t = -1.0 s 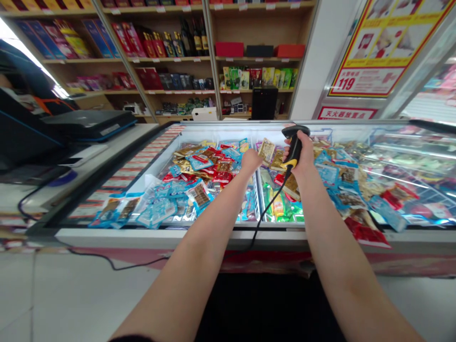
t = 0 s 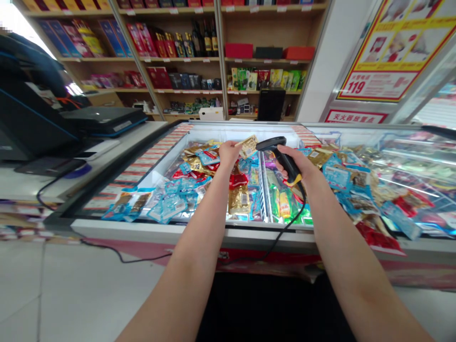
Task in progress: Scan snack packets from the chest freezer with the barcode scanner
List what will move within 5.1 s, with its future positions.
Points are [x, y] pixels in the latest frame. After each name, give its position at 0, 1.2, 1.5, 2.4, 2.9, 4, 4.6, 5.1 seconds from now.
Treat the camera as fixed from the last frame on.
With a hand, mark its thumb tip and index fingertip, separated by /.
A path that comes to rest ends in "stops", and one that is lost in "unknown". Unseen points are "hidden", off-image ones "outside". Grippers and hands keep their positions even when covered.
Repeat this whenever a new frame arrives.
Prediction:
black and yellow barcode scanner: [282, 157] [282, 157] [281, 157] [282, 157] [283, 156] [350, 151] [356, 160] [341, 151]
gold snack packet: [248, 147] [246, 150] [246, 149] [246, 149] [246, 150] [230, 156] stops
bunch of blue, red and gold snack packets: [360, 201] [360, 201] [360, 201] [360, 201] [360, 201] [336, 205] [333, 177] [317, 159]
left hand: [240, 147]/[241, 145] [237, 146]/[237, 145] [238, 148]/[238, 145] [238, 147]/[239, 145] [236, 147]/[237, 144] [342, 231]/[345, 211] [350, 206]/[349, 186] [332, 185]/[329, 164]
right hand: [276, 145]/[272, 156] [275, 148]/[273, 159] [274, 150]/[273, 161] [275, 149]/[271, 160] [276, 148]/[272, 159] [355, 133]/[332, 145] [360, 147]/[346, 156] [344, 134]/[326, 147]

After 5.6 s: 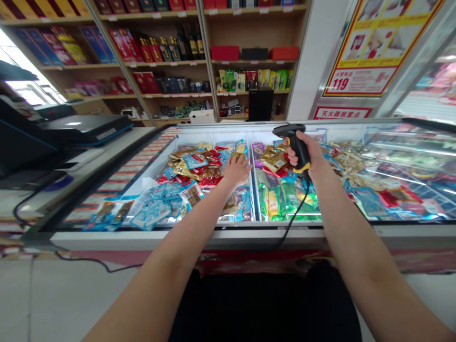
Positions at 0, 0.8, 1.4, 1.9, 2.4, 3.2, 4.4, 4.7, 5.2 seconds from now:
black and yellow barcode scanner: [297, 144] [299, 146] [296, 148] [290, 152] [284, 156] [284, 146] [273, 157] stops
gold snack packet: [271, 156] [271, 156] [272, 152] [260, 157] [256, 158] [252, 154] [244, 150] stops
left hand: [250, 166]/[250, 159] [235, 159]/[232, 154] [273, 156]/[263, 153] [251, 159]/[245, 153] [248, 160]/[244, 156] [241, 155]/[241, 154] [241, 148]/[238, 149] stops
right hand: [296, 128]/[285, 141] [299, 129]/[287, 142] [295, 133]/[287, 145] [286, 140]/[281, 151] [276, 145]/[275, 155] [275, 143]/[276, 143] [262, 153]/[269, 160] stops

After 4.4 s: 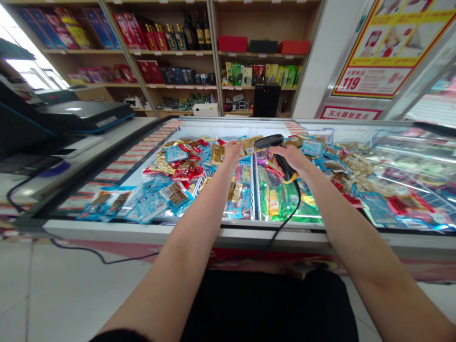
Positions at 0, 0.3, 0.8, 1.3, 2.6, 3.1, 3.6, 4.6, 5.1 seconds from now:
black and yellow barcode scanner: [278, 154] [278, 155] [279, 155] [288, 149] [290, 150] [283, 153] [282, 154] [282, 155] [289, 151]
gold snack packet: [248, 145] [248, 145] [247, 146] [229, 147] [217, 154] [217, 154] [217, 154] [217, 154] hidden
gold snack packet: hidden hidden hidden hidden [264, 150] [254, 147] [252, 146] [249, 145] [238, 147]
left hand: [245, 143]/[242, 145] [245, 144]/[240, 145] [244, 144]/[240, 144] [221, 135]/[218, 133] [256, 152]/[252, 149] [247, 148]/[244, 145] unknown
right hand: [267, 149]/[274, 157] [268, 151]/[275, 158] [268, 151]/[275, 157] [279, 142]/[281, 148] [282, 142]/[284, 148] [274, 145]/[277, 151] [273, 148]/[276, 154] [273, 152]/[279, 158] [281, 144]/[282, 150]

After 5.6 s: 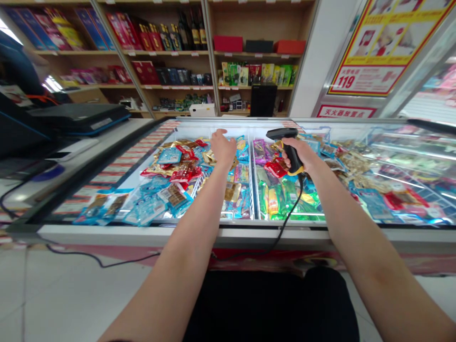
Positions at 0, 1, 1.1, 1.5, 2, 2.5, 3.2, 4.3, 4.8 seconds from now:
black and yellow barcode scanner: [289, 148] [289, 149] [288, 148] [285, 148] [283, 148] [283, 148] [297, 141] [289, 145] [284, 148]
gold snack packet: [231, 149] [222, 155] [222, 155] [222, 155] [222, 155] [222, 155] hidden hidden hidden
red snack packet: [276, 168] [267, 154] [262, 150] [253, 142] [254, 142] [254, 142] hidden [219, 147] [219, 147]
red snack packet: hidden hidden hidden hidden hidden hidden [261, 156] [261, 157] [254, 142]
left hand: [231, 141]/[228, 133] [262, 159]/[264, 154] [258, 159]/[258, 148] [248, 152]/[248, 154] [252, 152]/[247, 154] [253, 151]/[248, 155] [224, 143]/[219, 136] [257, 161]/[253, 152] [249, 152]/[247, 150]
right hand: [281, 140]/[282, 147] [280, 140]/[283, 146] [279, 140]/[282, 147] [279, 138]/[279, 147] [281, 135]/[276, 147] [280, 134]/[276, 147] [298, 129]/[293, 138] [287, 133]/[284, 142] [280, 136]/[277, 146]

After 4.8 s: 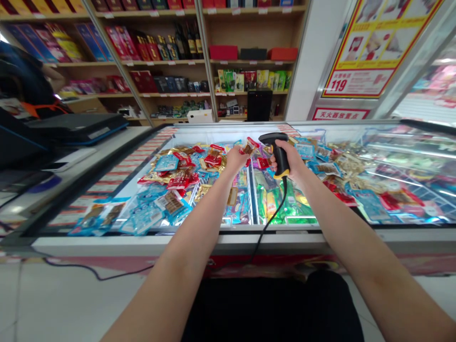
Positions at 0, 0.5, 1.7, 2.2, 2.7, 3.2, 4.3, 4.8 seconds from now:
black and yellow barcode scanner: [279, 152] [278, 152] [280, 152] [283, 149] [290, 145] [291, 145] [285, 150] [280, 151]
red snack packet: [250, 147] [249, 146] [239, 150] [230, 167] [230, 167] [230, 167] [230, 167] hidden
red snack packet: hidden hidden [263, 162] [263, 162] [269, 160] [266, 161] [264, 161] [257, 152]
left hand: [246, 157]/[244, 155] [246, 158]/[243, 155] [235, 150]/[234, 154] [230, 148]/[229, 148] [266, 163]/[267, 161] [264, 166]/[260, 158] [265, 169]/[258, 167] unknown
right hand: [276, 141]/[273, 151] [273, 140]/[273, 151] [276, 139]/[272, 150] [280, 135]/[275, 146] [289, 131]/[281, 141] [289, 130]/[281, 140] [282, 135]/[276, 145] [277, 140]/[274, 149]

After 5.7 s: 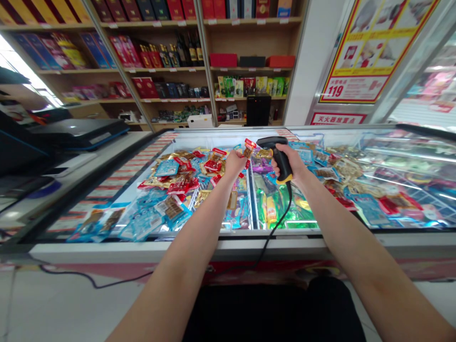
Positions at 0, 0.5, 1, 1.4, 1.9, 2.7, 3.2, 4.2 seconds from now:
black and yellow barcode scanner: [279, 156] [279, 156] [287, 153] [313, 153] [326, 152] [288, 158] [281, 160] [279, 161]
red snack packet: [249, 148] [247, 149] [236, 153] [220, 155] [218, 156] hidden hidden hidden
blue snack packet: hidden hidden [274, 178] [274, 178] [282, 173] [242, 155] [248, 165] [243, 158]
left hand: [243, 161]/[241, 158] [243, 160]/[241, 158] [234, 155]/[231, 153] [215, 152]/[211, 146] [284, 175]/[276, 172] [241, 164]/[237, 159] [248, 171]/[244, 172] [236, 162]/[239, 153]
right hand: [276, 145]/[273, 154] [275, 146]/[271, 156] [284, 142]/[280, 151] [312, 138]/[303, 149] [329, 139]/[320, 147] [283, 147]/[281, 155] [275, 149]/[275, 158] [272, 152]/[272, 162]

